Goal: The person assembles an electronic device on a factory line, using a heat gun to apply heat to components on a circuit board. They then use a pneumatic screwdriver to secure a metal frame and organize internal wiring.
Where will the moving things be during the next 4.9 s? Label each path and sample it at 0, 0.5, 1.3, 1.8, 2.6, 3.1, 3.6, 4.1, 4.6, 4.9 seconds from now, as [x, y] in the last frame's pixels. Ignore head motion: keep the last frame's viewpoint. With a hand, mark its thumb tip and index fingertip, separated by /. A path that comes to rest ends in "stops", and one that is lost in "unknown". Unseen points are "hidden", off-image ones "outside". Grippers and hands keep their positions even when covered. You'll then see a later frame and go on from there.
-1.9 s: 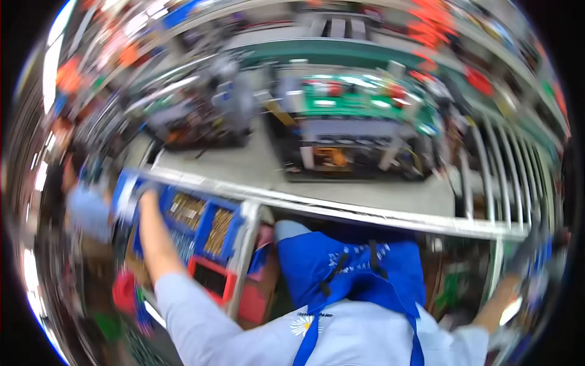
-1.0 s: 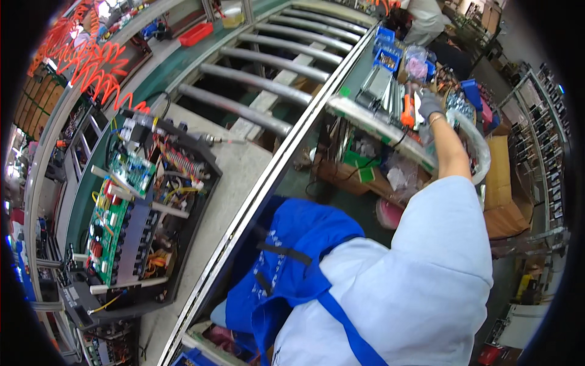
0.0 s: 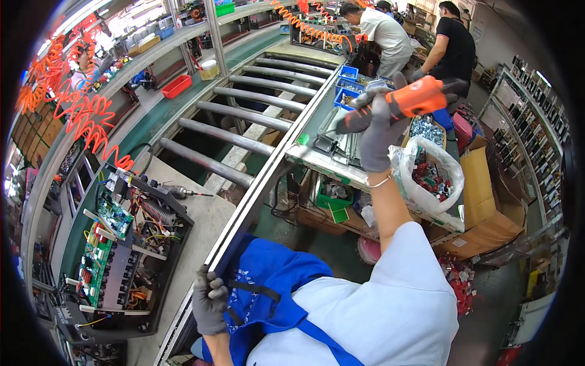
orange and black electric screwdriver: [395, 104] [262, 175] [217, 175] [73, 198] [75, 193] [76, 198] [52, 133] [181, 190] [193, 204] [191, 201]
left hand: [193, 278]/[200, 269] [194, 287]/[202, 282] [183, 295]/[196, 290] [94, 263]/[106, 259] [118, 212]/[118, 204] [118, 212]/[118, 205] [102, 211]/[103, 205] [198, 304]/[204, 300] [198, 311]/[200, 300] [200, 312]/[199, 304]
right hand: [369, 99]/[376, 84] [268, 184]/[219, 147] [209, 176]/[184, 149] [44, 138]/[47, 117] [32, 148]/[41, 143] [32, 150]/[41, 147] [39, 135]/[41, 135] [166, 202]/[145, 183] [179, 213]/[158, 198] [182, 213]/[157, 194]

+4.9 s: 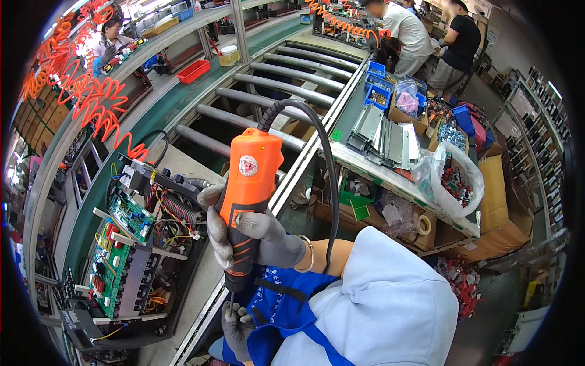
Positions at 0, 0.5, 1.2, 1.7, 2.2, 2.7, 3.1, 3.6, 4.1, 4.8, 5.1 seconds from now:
orange and black electric screwdriver: [245, 203] [249, 214] [252, 215] [249, 218] [258, 187] [114, 171] [86, 199] [86, 208] [62, 186] [73, 186] [43, 173]
left hand: [226, 313]/[225, 304] [214, 316]/[223, 308] [211, 315]/[217, 309] [207, 319]/[219, 314] [226, 320]/[229, 307] [230, 329]/[232, 317] [231, 333]/[231, 321] [187, 324]/[194, 310] [101, 176]/[109, 190] [111, 171]/[115, 174] [104, 197]/[104, 192]
right hand: [245, 222]/[202, 194] [244, 240]/[198, 203] [248, 243]/[200, 204] [246, 243]/[197, 202] [278, 189]/[202, 121] [70, 101]/[62, 90] [28, 145]/[34, 132] [19, 162]/[29, 152] [30, 153]/[36, 151] [36, 141]/[41, 141] [21, 178]/[23, 176]

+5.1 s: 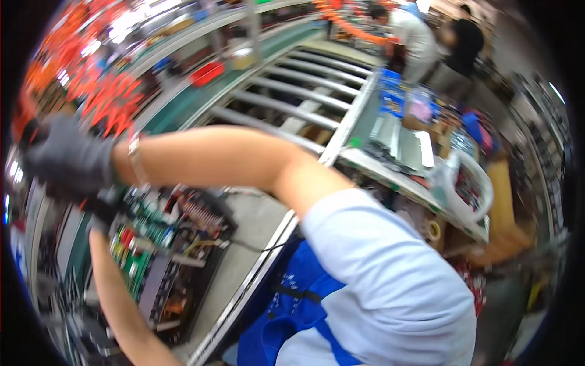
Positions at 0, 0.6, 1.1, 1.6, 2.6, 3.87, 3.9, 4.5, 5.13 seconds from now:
orange and black electric screwdriver: [55, 169] [55, 152] [102, 121] [288, 221] [265, 236] [85, 168] [84, 168] [83, 175] [77, 160]
left hand: [116, 197]/[116, 192] [82, 194]/[88, 189] [200, 306]/[210, 300] [244, 318]/[246, 313] [228, 329]/[240, 319] [255, 343]/[249, 331] [254, 343]/[249, 332] [250, 340]/[247, 329] [240, 342]/[240, 335]
right hand: [28, 173]/[30, 171] [33, 163]/[39, 160] [71, 125]/[57, 161] [291, 233]/[234, 210] [270, 259]/[215, 232] [51, 119]/[56, 117] [50, 123]/[55, 122] [49, 139]/[53, 139] [40, 129]/[48, 130]

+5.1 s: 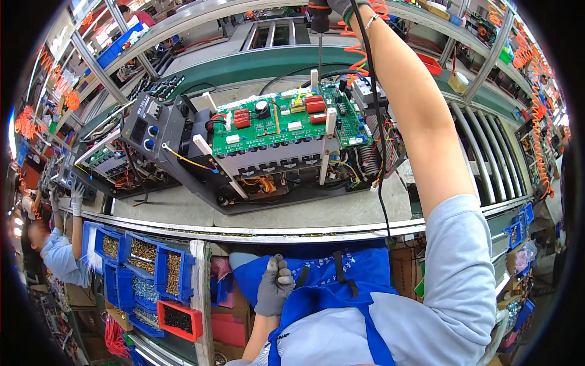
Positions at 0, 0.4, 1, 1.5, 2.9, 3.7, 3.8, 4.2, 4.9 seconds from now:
orange and black electric screwdriver: [320, 11] [334, 20] [506, 220] [510, 185] outside outside outside outside outside
left hand: [269, 260]/[276, 256] [277, 261]/[283, 249] [287, 214]/[307, 213] [295, 199]/[322, 203] [281, 255]/[298, 254] [281, 253]/[297, 253] [281, 253]/[297, 253] [277, 253]/[296, 253] [272, 251]/[288, 251]

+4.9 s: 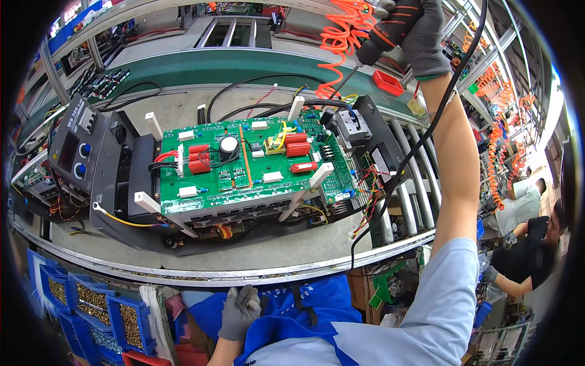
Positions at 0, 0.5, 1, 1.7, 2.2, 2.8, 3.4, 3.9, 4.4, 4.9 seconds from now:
orange and black electric screwdriver: [400, 20] [402, 17] [383, 20] [421, 23] [475, 242] [453, 294] stops
left hand: [228, 288]/[246, 288] [230, 289]/[248, 288] [231, 289]/[247, 288] [221, 309]/[235, 306] [251, 301]/[268, 303] [259, 303]/[265, 294] [252, 316]/[252, 300] [242, 307]/[248, 294] [183, 321]/[181, 304] [127, 343]/[124, 333]
right hand: outside outside outside outside [460, 239]/[468, 221] [459, 261]/[458, 255] [361, 239]/[349, 224] [364, 171]/[372, 143] [391, 143]/[383, 133] [386, 144]/[378, 139]

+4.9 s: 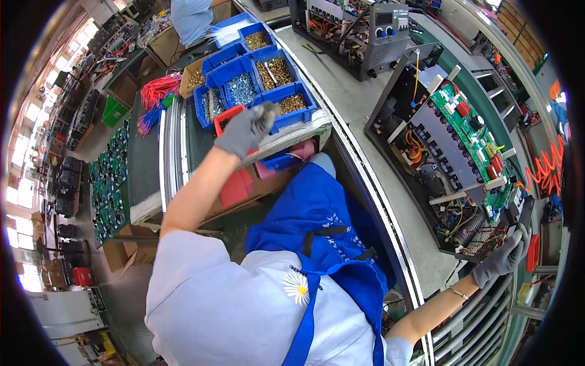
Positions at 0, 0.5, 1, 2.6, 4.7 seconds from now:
open black device chassis with green circuit board: [452, 156] [452, 155] [442, 152] [442, 149] [446, 159]
left hand: [258, 107]/[269, 103] [334, 60]/[329, 32] [375, 106]/[372, 104] [378, 107]/[373, 106] [200, 189]/[190, 175]
right hand: [519, 233]/[518, 226] [519, 233]/[519, 227] [519, 230]/[514, 232] [528, 173]/[525, 172] [529, 198]/[527, 188]

